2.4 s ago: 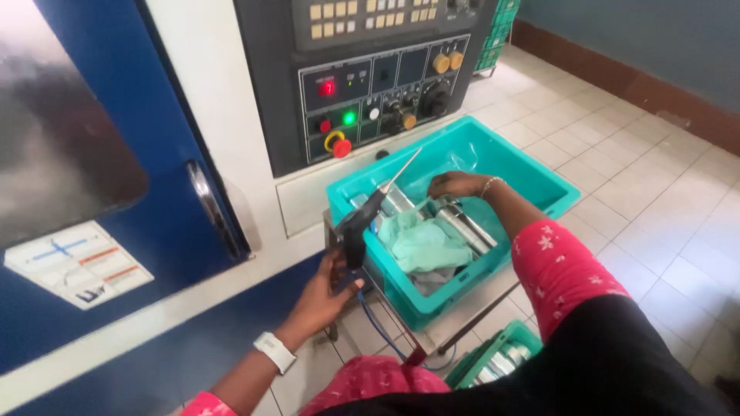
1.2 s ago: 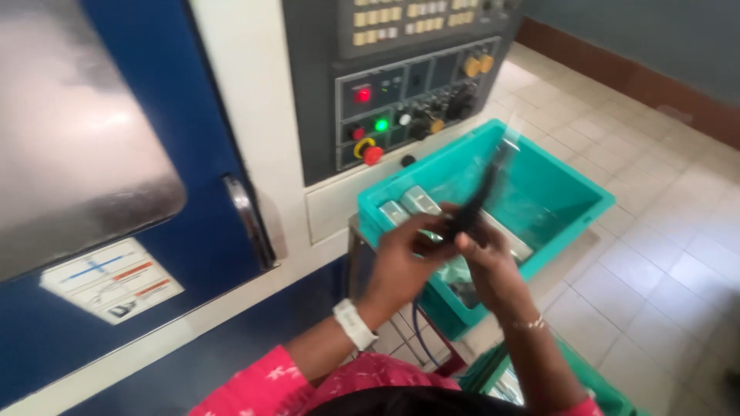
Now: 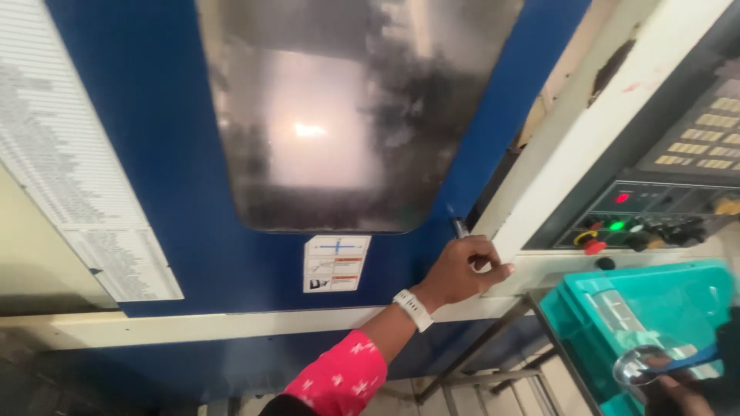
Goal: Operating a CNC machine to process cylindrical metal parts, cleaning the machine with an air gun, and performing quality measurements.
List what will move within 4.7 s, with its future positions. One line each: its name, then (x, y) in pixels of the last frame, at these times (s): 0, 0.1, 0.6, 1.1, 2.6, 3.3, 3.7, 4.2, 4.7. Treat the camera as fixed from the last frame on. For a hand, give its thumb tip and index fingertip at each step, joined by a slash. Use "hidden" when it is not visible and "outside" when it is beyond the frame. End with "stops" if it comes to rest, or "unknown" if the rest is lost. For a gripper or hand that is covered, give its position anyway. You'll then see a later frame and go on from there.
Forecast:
black air gun with blue trigger: (728, 358) (678, 326) (399, 248) (328, 184) (386, 209) (326, 158) (325, 152) (327, 133) (329, 146)
blue sliding machine door with window: (330, 162) (300, 156) (100, 131) (24, 116) (161, 68) stops
cylindrical metal ring blank: (638, 367) (602, 356) (400, 287) hidden (398, 245) (345, 192) (342, 186) (344, 171) (354, 179)
shiny machined metal ring: hidden hidden hidden (289, 126) (310, 183) (277, 197) (273, 205) (279, 208) (276, 202)
left hand: (512, 272)/(491, 272) (486, 268)/(468, 268) (320, 237)/(305, 254) (192, 208)/(188, 218) (314, 188)/(318, 186) (272, 184)/(275, 181) (269, 195)/(273, 194) (277, 200)/(282, 200) (275, 191)/(280, 193)
right hand: (739, 366)/(721, 348) (684, 359)/(670, 343) (396, 285)/(398, 288) (330, 211)/(351, 222) (390, 231)/(399, 248) (328, 174)/(338, 189) (327, 170)/(337, 183) (328, 153)/(337, 167) (335, 166)/(346, 175)

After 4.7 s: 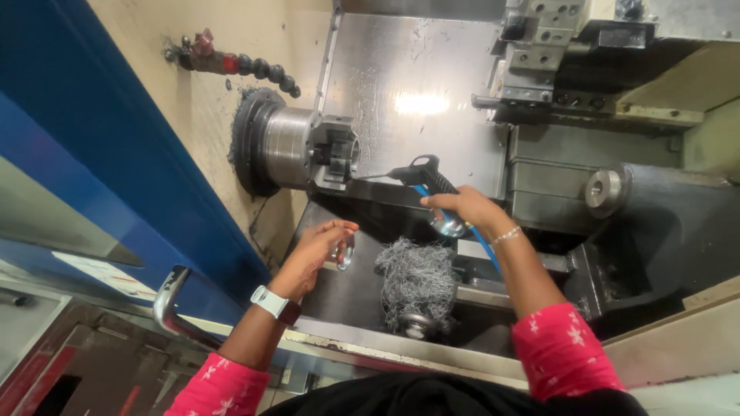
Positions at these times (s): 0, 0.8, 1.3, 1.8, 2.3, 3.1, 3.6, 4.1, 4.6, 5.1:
black air gun with blue trigger: (421, 176) (404, 193) (345, 197) (289, 260) (154, 274) (176, 279) (173, 284) (170, 279) (159, 282) (154, 270)
cylindrical metal ring blank: (449, 222) (432, 227) (423, 230) (380, 159) (361, 155) (360, 157) (364, 159) (359, 157) (352, 160) (352, 156)
shiny machined metal ring: (343, 251) hidden hidden hidden (226, 269) (233, 271) (231, 272) (231, 268) (229, 272) (230, 264)
left hand: (348, 229)/(355, 230) (392, 225)/(390, 227) (360, 218)/(347, 228) (319, 293)/(319, 274) (201, 313)/(211, 272) (213, 320)/(214, 286) (208, 319)/(206, 279) (208, 319)/(220, 292) (205, 322)/(213, 291) (204, 308)/(200, 269)
right hand: (425, 204)/(439, 215) (404, 224)/(411, 235) (407, 212)/(411, 206) (373, 167)/(377, 155) (355, 148)/(352, 154) (359, 152)/(354, 163) (363, 152)/(364, 150) (355, 154)/(353, 156) (353, 157)/(355, 155) (348, 159)/(357, 147)

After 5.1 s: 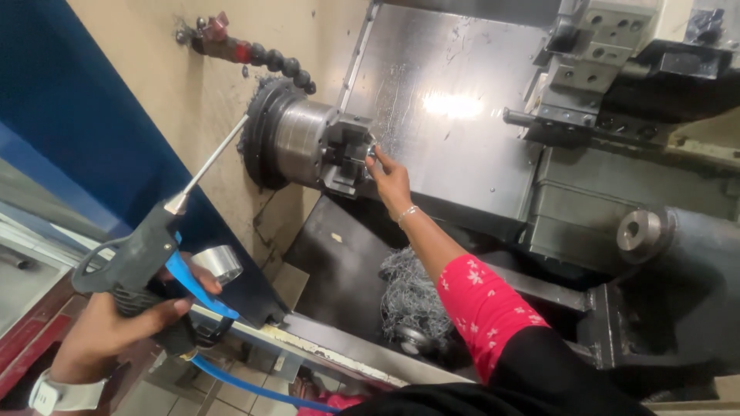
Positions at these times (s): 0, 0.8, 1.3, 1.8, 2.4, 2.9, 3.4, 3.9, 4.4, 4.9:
black air gun with blue trigger: (139, 260) (162, 254) (245, 301) (362, 373) outside outside outside outside outside outside
blue sliding machine door with window: (69, 162) (69, 162) (56, 127) (269, 221) (396, 284) (437, 273) stops
shiny machined metal ring: (216, 266) (231, 264) (291, 306) hidden hidden outside outside outside outside outside
left hand: (187, 306)/(188, 263) (198, 302)/(207, 268) (265, 344)/(288, 312) outside outside outside outside outside/(403, 412) outside/(410, 404) outside
right hand: (365, 159)/(377, 147) (363, 156)/(372, 146) (389, 155)/(387, 155) outside outside outside outside outside outside outside

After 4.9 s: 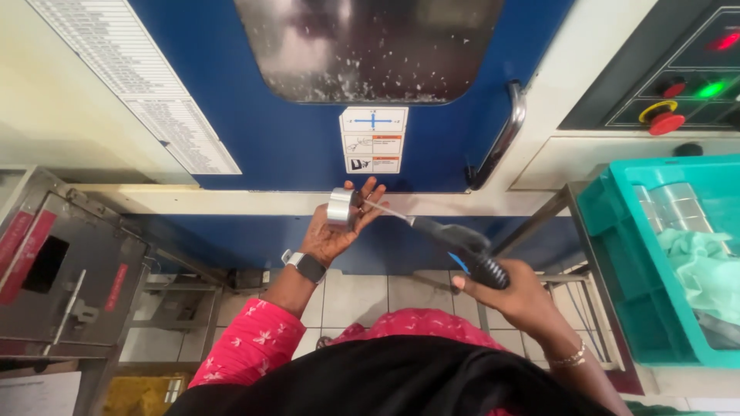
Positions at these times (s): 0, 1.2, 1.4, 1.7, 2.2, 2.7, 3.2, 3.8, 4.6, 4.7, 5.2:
black air gun with blue trigger: (460, 243) (476, 244) (483, 251) (478, 258) (486, 250) (628, 171) hidden hidden hidden hidden hidden
shiny machined metal ring: (342, 208) (366, 214) (362, 199) (363, 207) (384, 219) (355, 268) (132, 346) outside outside outside outside
left hand: (353, 202)/(352, 185) (360, 210)/(380, 199) (359, 208)/(372, 179) (372, 197)/(371, 183) (384, 219)/(407, 206) (351, 272)/(361, 243) (130, 363)/(114, 318) outside outside outside outside
right hand: (459, 285)/(479, 295) (476, 285)/(498, 299) (476, 297)/(494, 307) (477, 295)/(493, 302) (485, 297)/(493, 300) (568, 195)/(644, 184) (441, 248)/(446, 192) outside outside outside outside

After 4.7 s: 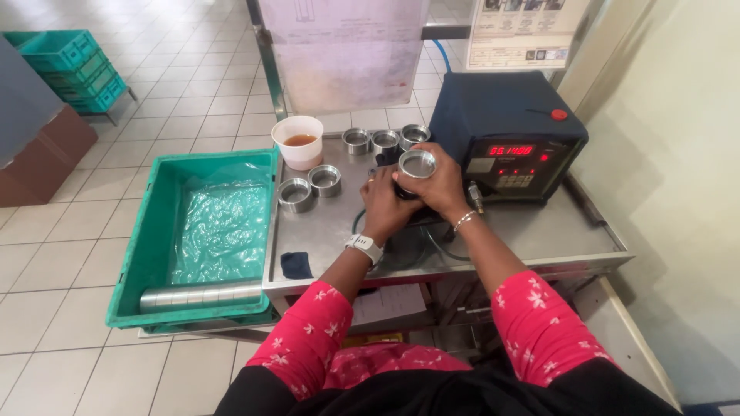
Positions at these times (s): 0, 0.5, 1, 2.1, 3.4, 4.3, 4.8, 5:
shiny machined metal ring: (416, 165) (416, 165) (415, 165) (415, 167) (418, 179) (409, 165) (424, 183) (424, 183)
shiny machined metal ring: (325, 180) (325, 180) (325, 180) (325, 180) hidden (328, 177) (421, 148) (428, 151)
left hand: (426, 197)/(402, 166) (427, 198)/(403, 165) (427, 197)/(403, 165) (426, 199)/(407, 176) (418, 162)/(410, 173) (342, 188)/(323, 161) (434, 169)/(432, 129) (438, 171)/(436, 129)
right hand: (395, 175)/(413, 150) (399, 181)/(408, 153) (397, 176)/(409, 151) (395, 178)/(406, 154) (425, 161)/(433, 169) (394, 167)/(401, 160) (455, 167)/(463, 130) (454, 169)/(456, 138)

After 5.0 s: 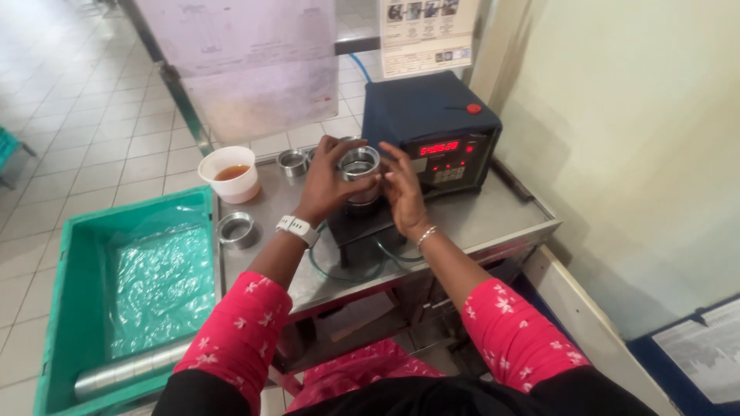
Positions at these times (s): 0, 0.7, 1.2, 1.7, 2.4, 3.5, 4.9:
shiny machined metal ring: (363, 198) (363, 198) (364, 187) (364, 178) (375, 182) (303, 219) hidden
shiny machined metal ring: (358, 164) (363, 162) (359, 167) (293, 166) (278, 221) hidden hidden
left hand: (373, 181)/(363, 141) (374, 182)/(359, 142) (370, 195)/(353, 173) (381, 197)/(354, 169) (391, 198)/(356, 155) (322, 237)/(319, 209) outside
right hand: (389, 175)/(385, 145) (379, 171)/(375, 142) (338, 187)/(360, 146) (279, 195)/(298, 145) (279, 241)/(288, 198) (507, 295)/(503, 286) unknown

